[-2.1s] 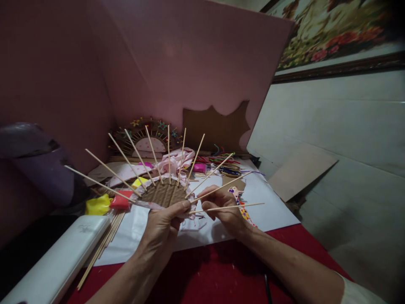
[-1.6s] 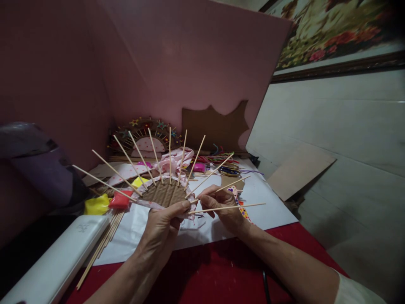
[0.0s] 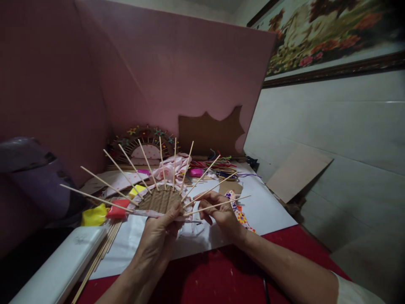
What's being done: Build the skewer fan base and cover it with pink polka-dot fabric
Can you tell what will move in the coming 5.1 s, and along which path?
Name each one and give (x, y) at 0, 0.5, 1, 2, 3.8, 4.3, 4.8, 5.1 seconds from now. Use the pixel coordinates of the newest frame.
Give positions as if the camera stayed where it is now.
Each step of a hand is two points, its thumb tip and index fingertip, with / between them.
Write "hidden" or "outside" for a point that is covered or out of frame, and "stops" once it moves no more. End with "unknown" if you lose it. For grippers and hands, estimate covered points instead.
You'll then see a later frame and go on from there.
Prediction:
left hand: (181, 203)/(180, 200) (183, 203)/(182, 200) (180, 205)/(179, 198) (187, 206)/(187, 207) (178, 205)/(180, 203) stops
right hand: (201, 201)/(195, 200) (201, 200)/(196, 202) (208, 187)/(202, 192) (200, 200)/(198, 207) unknown

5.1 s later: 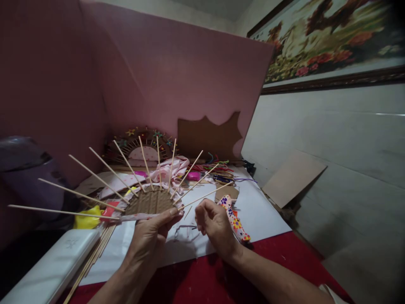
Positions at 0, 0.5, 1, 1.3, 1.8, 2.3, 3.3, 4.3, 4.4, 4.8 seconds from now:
cardboard fan base with skewers and pink trim: (151, 203) (154, 204) (155, 204) (154, 204) (157, 205) (160, 203) (166, 202) stops
left hand: (176, 209)/(175, 208) (181, 213)/(180, 212) (181, 213)/(180, 212) (179, 212)/(179, 209) (181, 211)/(182, 210) (173, 204)/(175, 203) (170, 202)/(171, 201) stops
right hand: (196, 208)/(199, 222) (196, 202)/(197, 211) (196, 201)/(199, 212) (194, 205)/(194, 214) (185, 219)/(184, 222) (187, 217)/(188, 217) (191, 207)/(192, 215) (191, 209)/(190, 213) (193, 207)/(190, 213) (190, 212)/(191, 214)

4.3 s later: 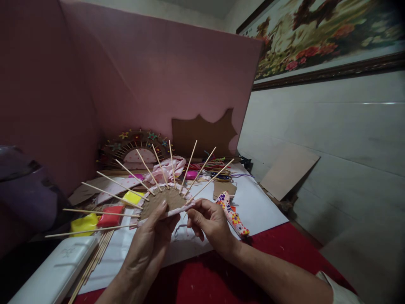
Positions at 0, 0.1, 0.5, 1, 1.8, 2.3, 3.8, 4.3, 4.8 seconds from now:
cardboard fan base with skewers and pink trim: (163, 203) (163, 203) (163, 203) (163, 202) (165, 203) (174, 193) (176, 195) (164, 181) (165, 168)
left hand: (168, 204)/(168, 204) (168, 203)/(168, 205) (168, 204)/(169, 204) (168, 204)/(169, 203) (170, 204)/(170, 209) (158, 199)/(160, 201) (173, 204)/(172, 205) (158, 188)/(159, 188) (160, 170)/(163, 170)
right hand: (189, 208)/(188, 212) (190, 206)/(188, 212) (187, 212)/(188, 214) (189, 211)/(188, 214) (191, 211)/(191, 223) (194, 201)/(197, 211) (191, 198)/(189, 211) (181, 217)/(187, 221) (183, 213)/(187, 222)

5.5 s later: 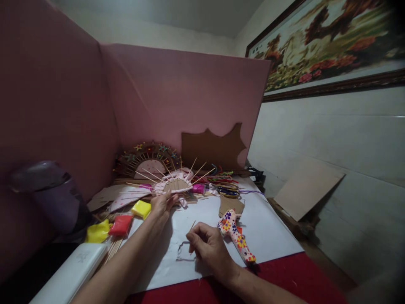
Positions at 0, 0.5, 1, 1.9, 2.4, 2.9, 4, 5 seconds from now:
cardboard fan base with skewers and pink trim: (177, 185) (177, 189) (177, 189) (177, 189) (177, 189) (177, 189) hidden (171, 204)
single wooden skewer: hidden hidden hidden hidden hidden (129, 246) (217, 208) (229, 212)
left hand: (169, 188)/(171, 188) (171, 192)/(175, 194) (189, 209)/(188, 228) (129, 253)/(128, 255) (127, 255)/(135, 248) (123, 265)/(130, 258) unknown
right hand: (188, 232)/(191, 243) (190, 231)/(190, 244) (193, 228)/(198, 236) (197, 233)/(195, 249) (193, 243)/(194, 262) (191, 256)/(193, 272) (222, 203)/(214, 208) (214, 208)/(216, 213)

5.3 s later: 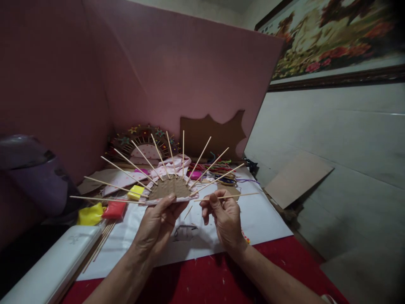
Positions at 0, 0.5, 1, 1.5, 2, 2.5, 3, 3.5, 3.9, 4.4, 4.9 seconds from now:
cardboard fan base with skewers and pink trim: (170, 189) (170, 193) (168, 196) (170, 196) stops
single wooden skewer: (227, 197) (226, 195) (225, 199) (226, 198) (223, 198) (220, 198) (219, 198) (224, 197) (221, 196) stops
left hand: (175, 197)/(174, 198) (181, 199)/(182, 201) (182, 200)/(183, 205) (183, 199)/(187, 202) (182, 199)/(187, 202) (181, 199)/(186, 202) (182, 199)/(185, 203) (184, 200)/(186, 203) stops

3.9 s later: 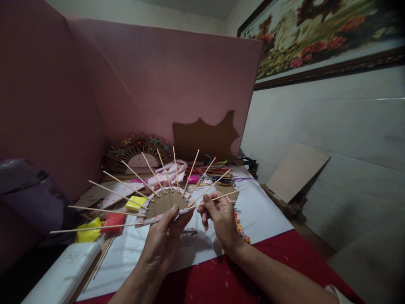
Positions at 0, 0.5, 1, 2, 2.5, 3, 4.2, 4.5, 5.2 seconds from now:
left hand: (181, 206)/(185, 209) (181, 207)/(184, 211) (182, 208)/(185, 211) (183, 209)/(186, 208) (185, 214)/(188, 209) (188, 214)/(189, 209) stops

